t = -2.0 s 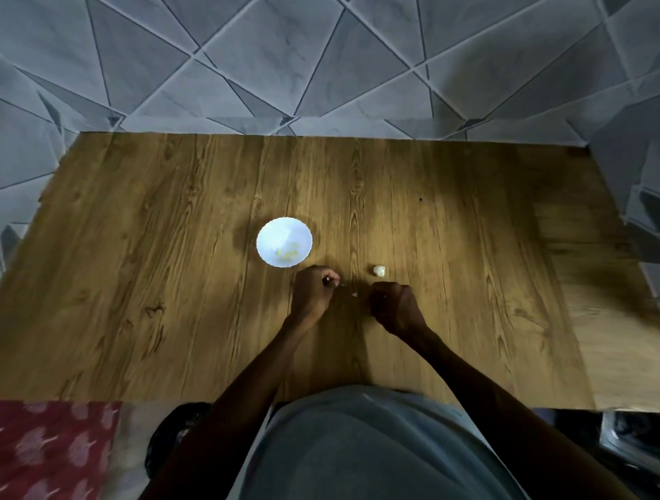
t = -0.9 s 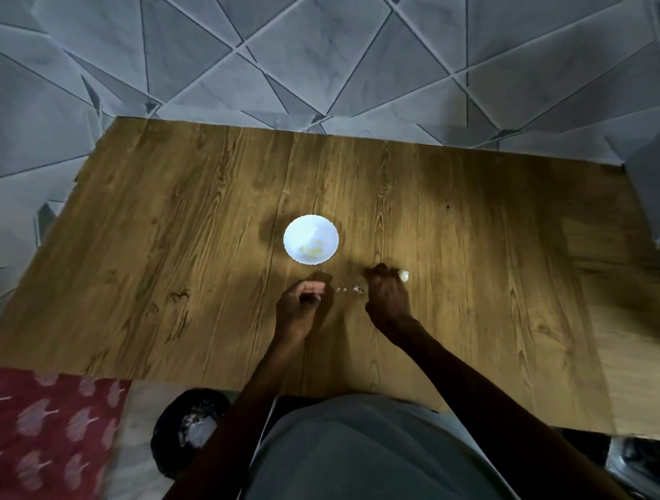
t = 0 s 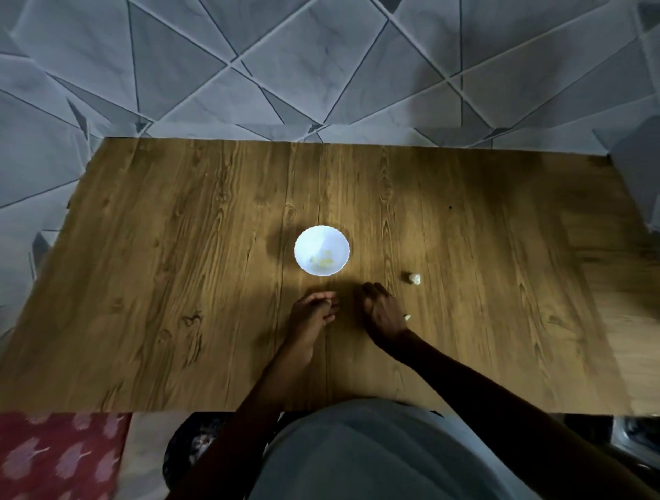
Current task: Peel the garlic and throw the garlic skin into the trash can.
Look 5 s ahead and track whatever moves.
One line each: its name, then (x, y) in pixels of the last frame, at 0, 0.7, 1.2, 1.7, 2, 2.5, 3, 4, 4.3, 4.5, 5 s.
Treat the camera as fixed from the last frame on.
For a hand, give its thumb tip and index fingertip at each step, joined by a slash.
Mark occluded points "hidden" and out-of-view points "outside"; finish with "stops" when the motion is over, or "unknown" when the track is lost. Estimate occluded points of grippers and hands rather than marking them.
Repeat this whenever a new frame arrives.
bunch of garlic skin scraps: hidden (333, 310) (334, 314) (320, 315) (321, 322) (320, 326) (324, 326) (313, 332) (310, 336) (306, 345) (281, 385)
left hand: (327, 303)/(336, 296) (326, 299)/(343, 296) (330, 297)/(342, 296) (318, 302)/(334, 298) (317, 307)/(333, 304) (317, 311)/(333, 307) (321, 309)/(338, 305) (310, 315)/(326, 309) (306, 320)/(321, 313) (301, 328)/(316, 319) (277, 361)/(292, 352)
right hand: (369, 318)/(362, 304) (384, 290)/(375, 284) (354, 308)/(341, 307) (381, 294)/(368, 288) (388, 327)/(373, 321) (381, 328)/(371, 327) (376, 324)/(366, 320) (390, 322)/(382, 320) (368, 352)/(363, 348) (343, 401)/(343, 394) (362, 381)/(357, 377)

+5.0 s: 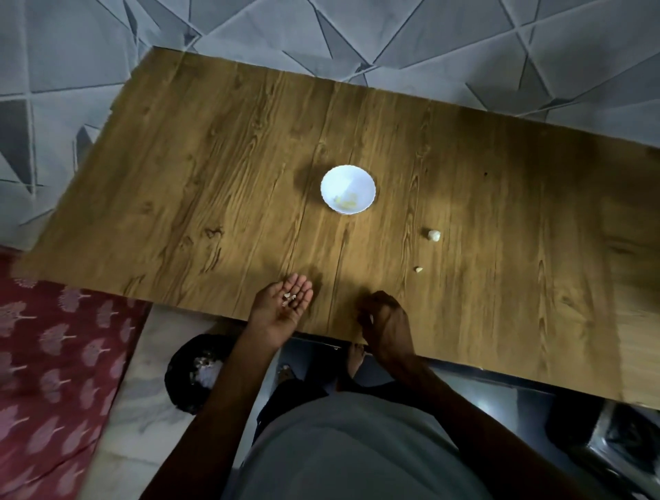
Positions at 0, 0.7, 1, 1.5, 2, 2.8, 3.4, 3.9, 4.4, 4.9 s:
bunch of garlic skin scraps: (290, 297) (273, 309) (288, 302) (305, 294) (329, 296) (196, 351) (172, 382) hidden hidden hidden
left hand: (287, 283)/(303, 277) (274, 293)/(292, 292) (290, 288)/(308, 286) (306, 280)/(324, 277) (330, 279)/(345, 279) (188, 344)/(205, 330) (158, 389)/(177, 372) (149, 384)/(162, 373) (94, 390)/(104, 379) (312, 312)/(324, 312)
right hand: (364, 318)/(359, 314) (364, 293)/(362, 292) (389, 290)/(383, 290) (385, 285)/(386, 281) (345, 303)/(338, 304) (176, 349)/(167, 347) (171, 386)/(168, 382) (170, 377)/(179, 376) (124, 385)/(109, 382) (362, 316)/(350, 310)

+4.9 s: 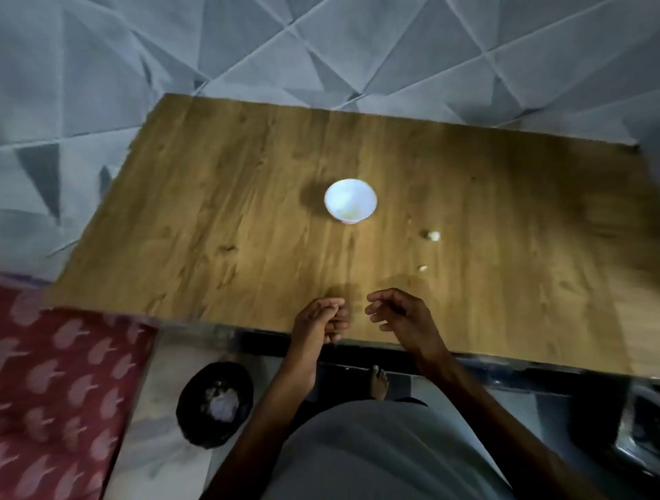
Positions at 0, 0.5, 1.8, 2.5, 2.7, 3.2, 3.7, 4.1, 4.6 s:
left hand: (333, 308)/(345, 306) (429, 270)/(434, 259) (378, 198)/(386, 202) (429, 236)/(420, 236) (430, 229)/(430, 232) (438, 230)/(431, 229) (432, 232)/(429, 228) (428, 229)/(426, 227) (433, 228)/(420, 235)
right hand: (379, 307)/(368, 302) (466, 268)/(458, 263) (449, 234)/(450, 229) (435, 233)/(437, 233) (436, 229)/(435, 227) (442, 230)/(440, 228) (440, 230)/(441, 227) stops

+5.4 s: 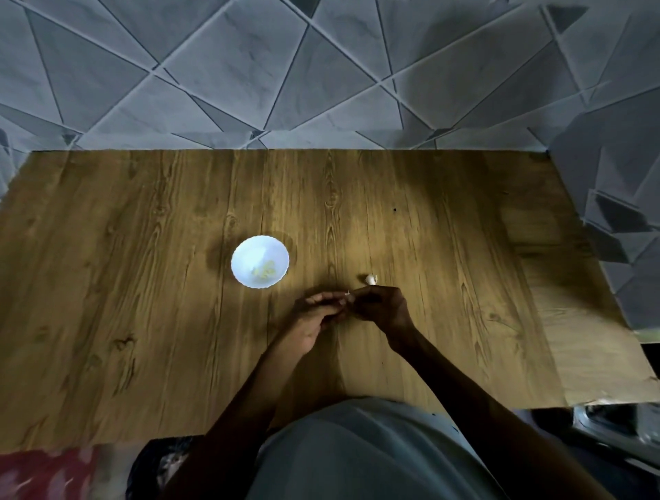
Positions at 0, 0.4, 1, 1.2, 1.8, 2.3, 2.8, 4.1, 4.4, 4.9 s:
small garlic clove: (350, 298) hidden hidden hidden (350, 319) (349, 320) (349, 318) (352, 304) stops
left hand: (343, 308)/(346, 298) (331, 319)/(333, 311) (327, 330)/(323, 300) (331, 326)/(336, 313) (345, 317)/(349, 317) (341, 321)/(349, 321) (339, 319)/(343, 316) (347, 309)/(350, 303) (345, 312)/(348, 304) (347, 310)/(346, 307)
right hand: (357, 302)/(353, 297) (362, 322)/(359, 324) (361, 324)/(362, 313) (359, 321)/(361, 317) (358, 317)/(357, 319) (368, 325)/(354, 319) (359, 316)/(360, 309) (358, 305)/(363, 290) (362, 305)/(358, 301) (356, 305)/(352, 306)

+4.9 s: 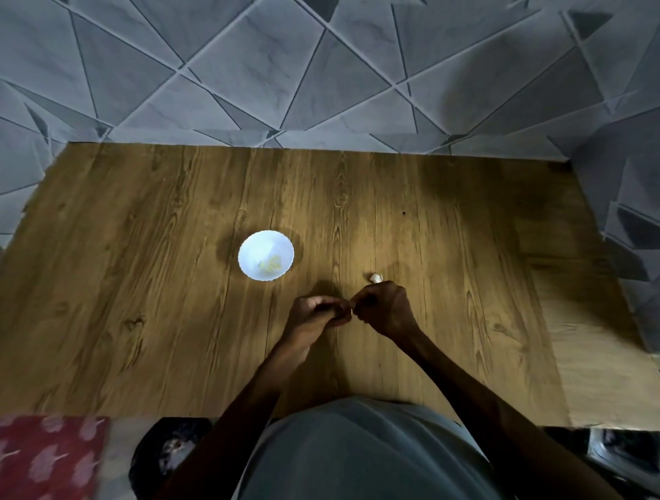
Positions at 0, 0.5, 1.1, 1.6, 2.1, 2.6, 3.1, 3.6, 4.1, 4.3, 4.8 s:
small garlic clove: (351, 307) (350, 307) (348, 302) (352, 304) (350, 306) (351, 302) (349, 298) (347, 290) stops
left hand: (346, 308)/(346, 305) (344, 310)/(348, 304) (346, 305)/(344, 309) (351, 306)/(351, 302) (348, 309)/(347, 306) (345, 306)/(344, 300) (343, 298)/(345, 296) (346, 291)/(351, 293) (347, 293)/(349, 288) stops
right hand: (356, 304)/(351, 304) (359, 306)/(355, 308) (353, 302)/(351, 302) (357, 303)/(356, 307) (356, 305)/(354, 305) (353, 301)/(351, 297) (351, 298)/(349, 291) stops

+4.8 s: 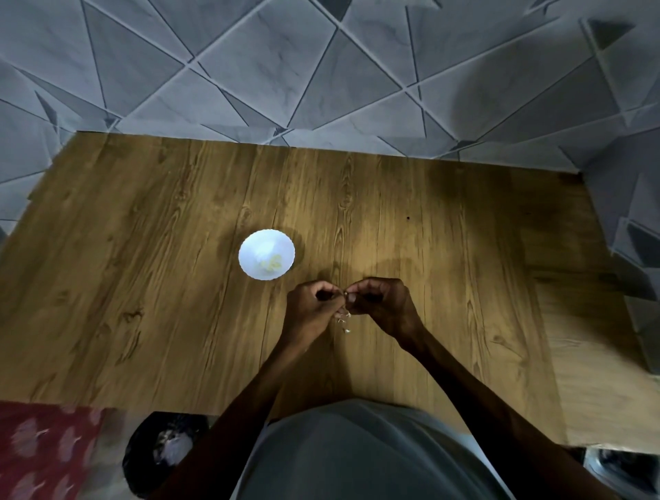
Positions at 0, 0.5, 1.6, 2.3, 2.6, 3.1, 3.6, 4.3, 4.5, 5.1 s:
small garlic clove: (345, 294) (348, 292) (310, 295) stops
bunch of garlic skin scraps: (343, 324) (343, 324) hidden hidden hidden hidden (269, 326) (245, 335) (244, 336) (234, 346)
left hand: (342, 297)/(344, 295) (343, 294)/(345, 291) (292, 323)/(293, 321) (301, 320)/(304, 323) (307, 321)/(311, 323) (310, 307)/(323, 303) (275, 309)/(282, 305) (256, 316)/(264, 313) (255, 317)/(264, 313) (246, 325)/(254, 323)
right hand: (351, 298)/(349, 293) (352, 295)/(350, 287) (317, 303)/(308, 303) (351, 332)/(332, 317) (353, 335)/(346, 329) (314, 324)/(301, 326) (381, 324)/(367, 300) (340, 293)/(340, 274) (306, 338)/(327, 317) (290, 373)/(292, 358)

